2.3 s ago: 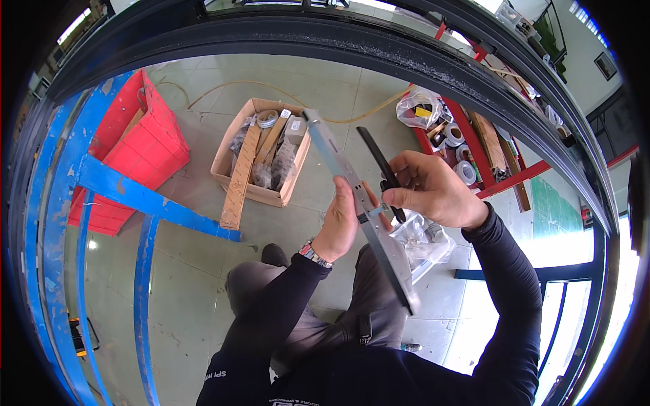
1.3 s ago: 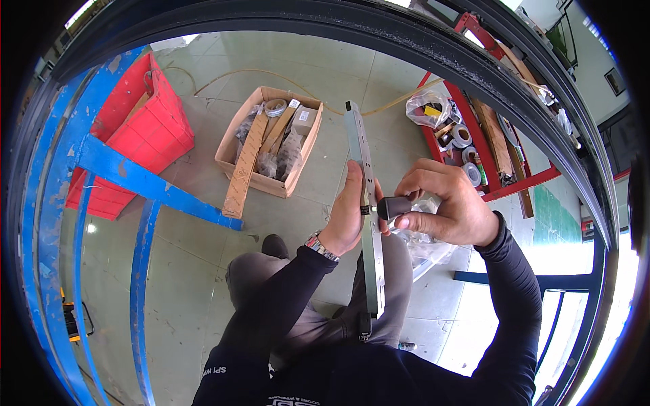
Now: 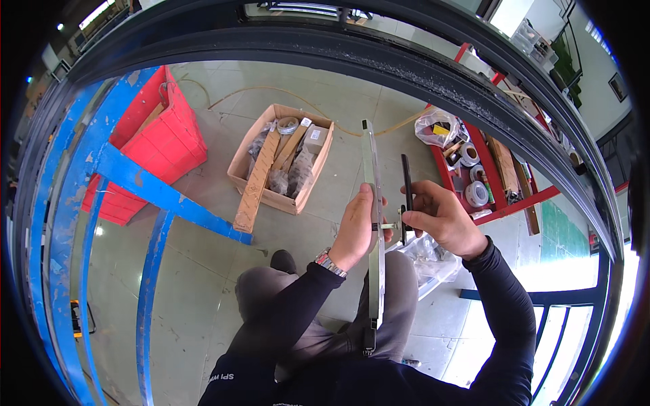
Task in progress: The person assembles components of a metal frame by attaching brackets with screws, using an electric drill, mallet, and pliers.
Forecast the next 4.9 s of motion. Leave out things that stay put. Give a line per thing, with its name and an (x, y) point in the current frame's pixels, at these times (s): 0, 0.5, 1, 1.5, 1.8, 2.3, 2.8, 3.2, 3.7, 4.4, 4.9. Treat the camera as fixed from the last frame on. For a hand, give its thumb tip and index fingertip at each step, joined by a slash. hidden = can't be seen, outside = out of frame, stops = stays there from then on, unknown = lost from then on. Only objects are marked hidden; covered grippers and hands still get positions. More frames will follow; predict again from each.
long silver metal lock bar: (377, 224) (376, 223) (387, 217) (387, 219) (385, 217) (392, 221) (385, 232) (377, 229) (373, 217) (367, 208) (364, 213)
black lever handle: (407, 199) (400, 196) (407, 190) (409, 190) (404, 191) (415, 228) (411, 203) (401, 206) (393, 191) (397, 192) (383, 188)
left hand: (360, 184)/(383, 204) (366, 185)/(383, 200) (370, 181)/(389, 197) (370, 182)/(391, 198) (367, 181)/(390, 195) (372, 185)/(399, 201) (372, 189)/(402, 208) (363, 185)/(396, 201) (352, 187)/(378, 197) (351, 194)/(371, 196) (325, 189)/(363, 190)
right hand: (406, 217)/(403, 195) (403, 214)/(398, 189) (412, 208)/(405, 184) (413, 210)/(408, 182) (410, 211)/(408, 176) (421, 235)/(408, 218) (422, 232)/(407, 233) (407, 244)/(407, 188) (393, 218)/(399, 204) (391, 208)/(399, 210) (389, 221)/(393, 203)

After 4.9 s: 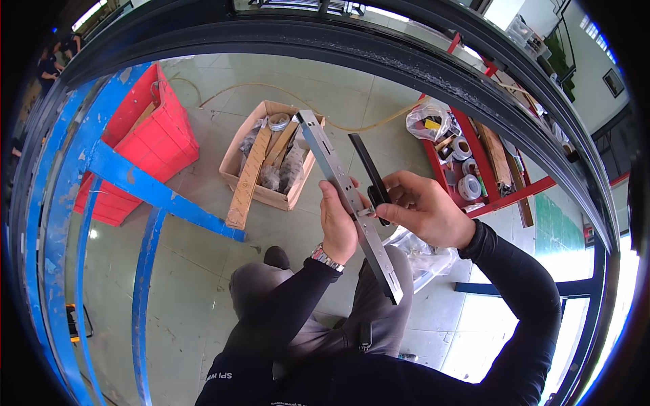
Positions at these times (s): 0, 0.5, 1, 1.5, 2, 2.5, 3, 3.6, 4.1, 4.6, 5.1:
long silver metal lock bar: (354, 205) (356, 210) (359, 217) (359, 216) (363, 211) (361, 210) (358, 214) (361, 204) (360, 213) (364, 206) (372, 210)
black lever handle: (373, 179) (371, 180) (385, 230) (380, 239) (384, 187) (374, 187) (388, 234) (386, 186) (388, 228) (395, 191) (395, 198)
left hand: (315, 181)/(353, 182) (319, 178)/(358, 187) (328, 174)/(365, 173) (335, 175)/(370, 188) (333, 177)/(370, 192) (331, 176)/(369, 188) (324, 173)/(359, 184) (333, 178)/(364, 187) (329, 174)/(362, 186) (343, 182)/(368, 198) (355, 184)/(369, 194)
right hand: (380, 211)/(383, 194) (369, 206)/(377, 182) (395, 237)/(374, 239) (393, 255)/(373, 203) (371, 172)/(391, 204) (379, 220)/(370, 191) (399, 239)/(376, 225) (383, 198)/(395, 207) (396, 236)/(385, 236) (386, 199)/(394, 205) (398, 226)/(391, 206)

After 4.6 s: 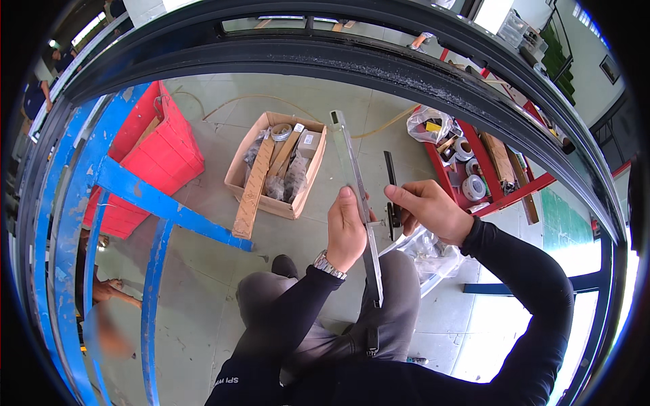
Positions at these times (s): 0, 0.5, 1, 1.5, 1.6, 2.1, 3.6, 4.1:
long silver metal lock bar: (364, 211) (372, 214) (365, 218) (363, 227) (365, 228) (369, 229) stops
black lever handle: (393, 195) (393, 202) (391, 224) (386, 248) (384, 250) (384, 252) (400, 250) (401, 229)
left hand: (342, 188)/(368, 203) (354, 190)/(369, 199) (340, 183)/(368, 199) (345, 184)/(376, 204) (348, 186)/(379, 206) (356, 187)/(382, 209) (363, 189)/(381, 215) (368, 188)/(380, 208)
right hand: (384, 203)/(394, 209) (398, 229)/(390, 210) (398, 212)/(391, 195) (397, 260)/(380, 215) (395, 267)/(381, 217) (391, 264)/(390, 219) (402, 250)/(387, 231) (400, 242)/(381, 237)

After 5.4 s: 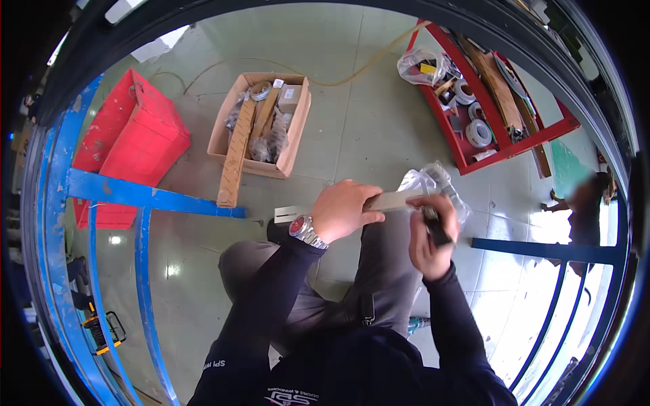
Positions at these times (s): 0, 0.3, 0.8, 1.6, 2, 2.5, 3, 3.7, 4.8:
long silver metal lock bar: (368, 205) (359, 217) (377, 203) (366, 182) (364, 177) (357, 184) (359, 183) (362, 193) (337, 210)
black lever handle: (435, 225) (383, 203) (419, 194) (391, 149) (365, 153) (362, 209) (369, 202) (372, 202) (427, 220)
left hand: (381, 212)/(377, 185) (371, 232)/(367, 202) (343, 170)/(338, 179) (352, 153)/(370, 171) (353, 148)/(375, 169) (323, 147)/(360, 177) (319, 140)/(359, 166) (339, 145)/(373, 176) (316, 165)/(331, 187)
right hand: (416, 214)/(422, 203) (390, 210)/(394, 195) (407, 201)/(415, 200) (388, 169)/(401, 175) (368, 178)/(388, 172) (377, 198)/(355, 193) (385, 196)/(364, 173) (376, 207)/(378, 188) (419, 220)/(417, 226)

